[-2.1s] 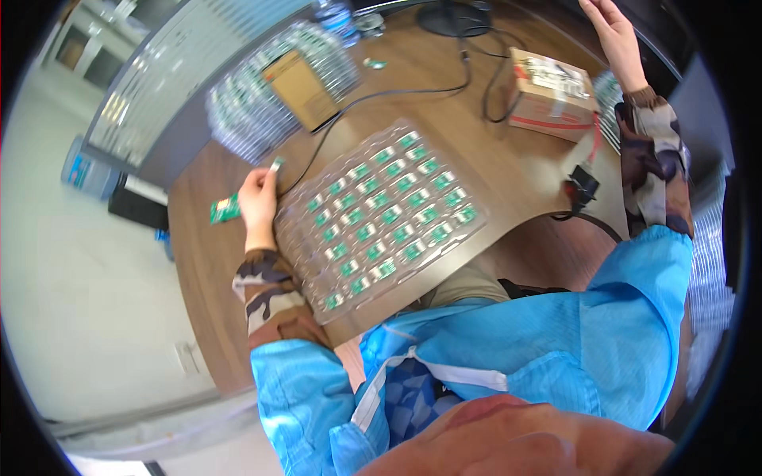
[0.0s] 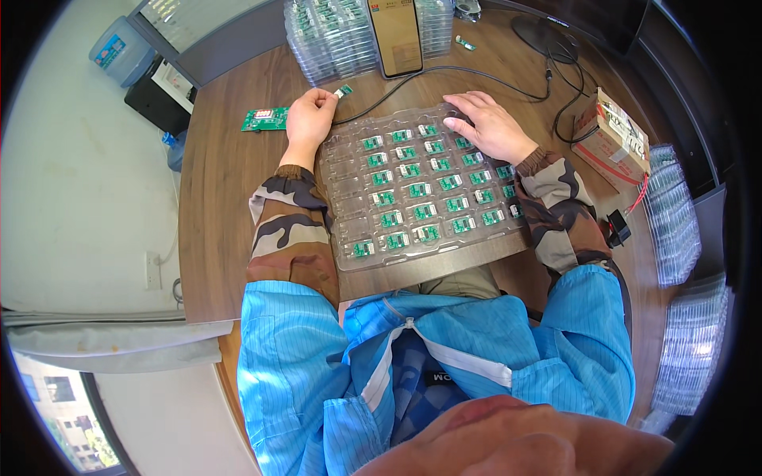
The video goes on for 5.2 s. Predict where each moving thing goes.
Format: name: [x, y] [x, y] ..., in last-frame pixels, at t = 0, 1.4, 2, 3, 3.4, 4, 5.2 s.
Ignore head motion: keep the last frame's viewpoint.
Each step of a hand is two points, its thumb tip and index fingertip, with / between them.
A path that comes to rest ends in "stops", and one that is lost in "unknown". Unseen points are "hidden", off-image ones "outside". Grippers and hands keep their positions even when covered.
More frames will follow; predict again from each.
right hand: [450, 123]/[451, 97] [450, 123]/[452, 100] [451, 127]/[452, 103] [451, 125]/[454, 103] [452, 124]/[454, 102] [493, 98]/[490, 92] [612, 212]/[614, 207]

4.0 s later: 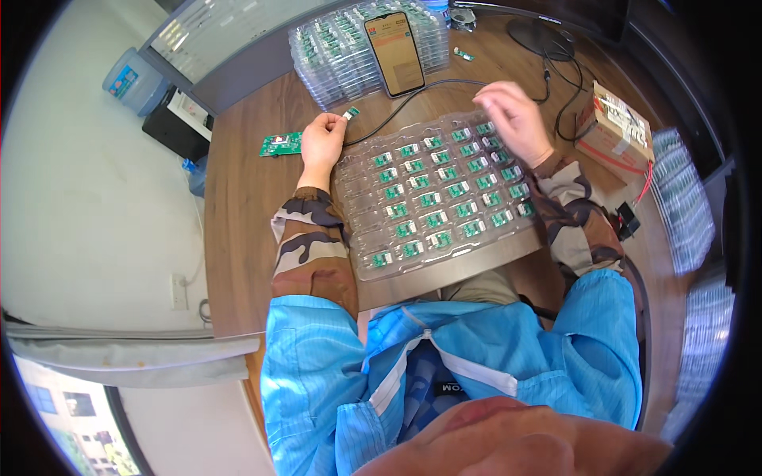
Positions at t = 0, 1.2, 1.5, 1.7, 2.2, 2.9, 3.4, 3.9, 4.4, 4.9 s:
small green circuit board with white socket: [351, 113] [352, 112] [352, 112] [352, 113] [351, 112] [352, 113] [353, 112] [354, 112] [358, 109] [361, 99]
right hand: [489, 106]/[486, 101] [621, 205]/[623, 199] [622, 206]/[622, 198] [622, 206]/[622, 198] [617, 200]/[621, 201] [616, 199]/[620, 200] [619, 203]/[621, 200] [626, 208]/[625, 197] [377, 108]/[378, 97] [368, 93]/[373, 89]

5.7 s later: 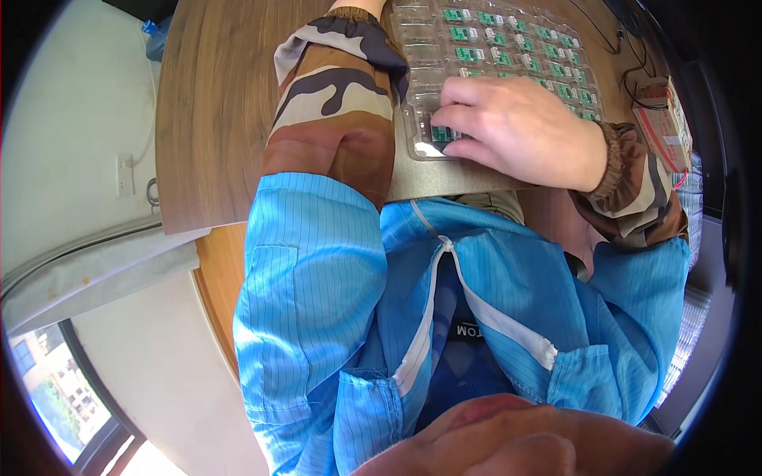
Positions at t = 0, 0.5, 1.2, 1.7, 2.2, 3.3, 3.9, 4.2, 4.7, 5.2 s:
small green circuit board with white socket: [442, 132] [442, 32] outside outside outside outside outside outside outside outside
right hand: [462, 150]/[465, 128] [463, 155]/[460, 136] outside outside outside [645, 195]/[647, 189] [645, 188]/[646, 183] [644, 186]/[645, 181] [643, 192]/[643, 183] [597, 45]/[606, 31]

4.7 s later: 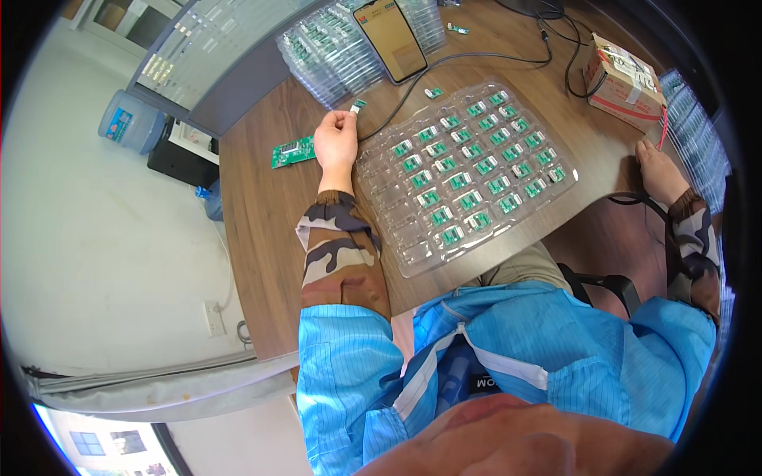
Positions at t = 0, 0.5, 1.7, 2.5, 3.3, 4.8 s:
small green circuit board with white socket: [433, 92] [433, 92] hidden [671, 78] hidden hidden
small green circuit board with white socket: [358, 106] [354, 111] [348, 116] [337, 115] [337, 119] [360, 104]
small white connector plug: [354, 112] [350, 116] [344, 121] [334, 121] [333, 125] [355, 111]
left hand: [352, 113]/[349, 119] [349, 117]/[347, 123] [344, 122]/[342, 127] [332, 120]/[332, 127] [334, 123]/[332, 129] [354, 114]/[351, 117]
right hand: [647, 164]/[643, 156] [513, 82]/[510, 62] [429, 97]/[431, 91] [675, 85]/[671, 77] [667, 79]/[664, 73] [490, 92]/[480, 81]

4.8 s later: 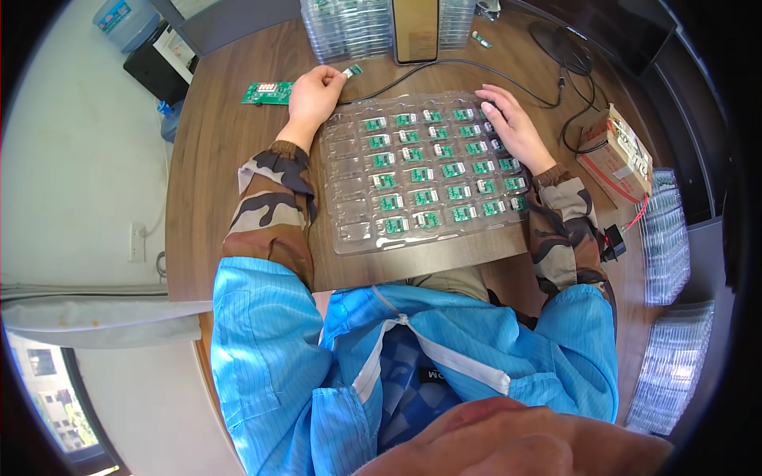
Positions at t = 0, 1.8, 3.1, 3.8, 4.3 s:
right hand: [485, 108]/[480, 95] [488, 104]/[482, 98] [613, 236]/[615, 223] [606, 221]/[609, 221] [605, 218]/[609, 219]

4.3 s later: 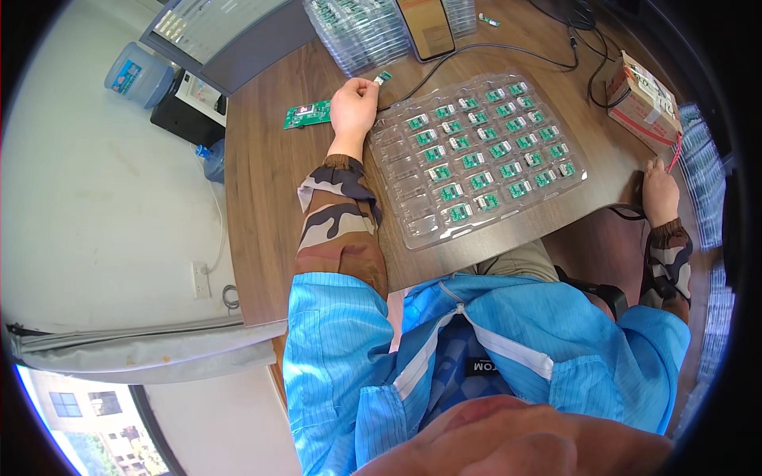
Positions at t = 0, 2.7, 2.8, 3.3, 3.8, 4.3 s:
right hand: [648, 170]/[652, 170] [648, 169]/[652, 170] [647, 168]/[652, 171] [647, 167]/[652, 171] [647, 164]/[653, 168] [660, 180]/[657, 169]

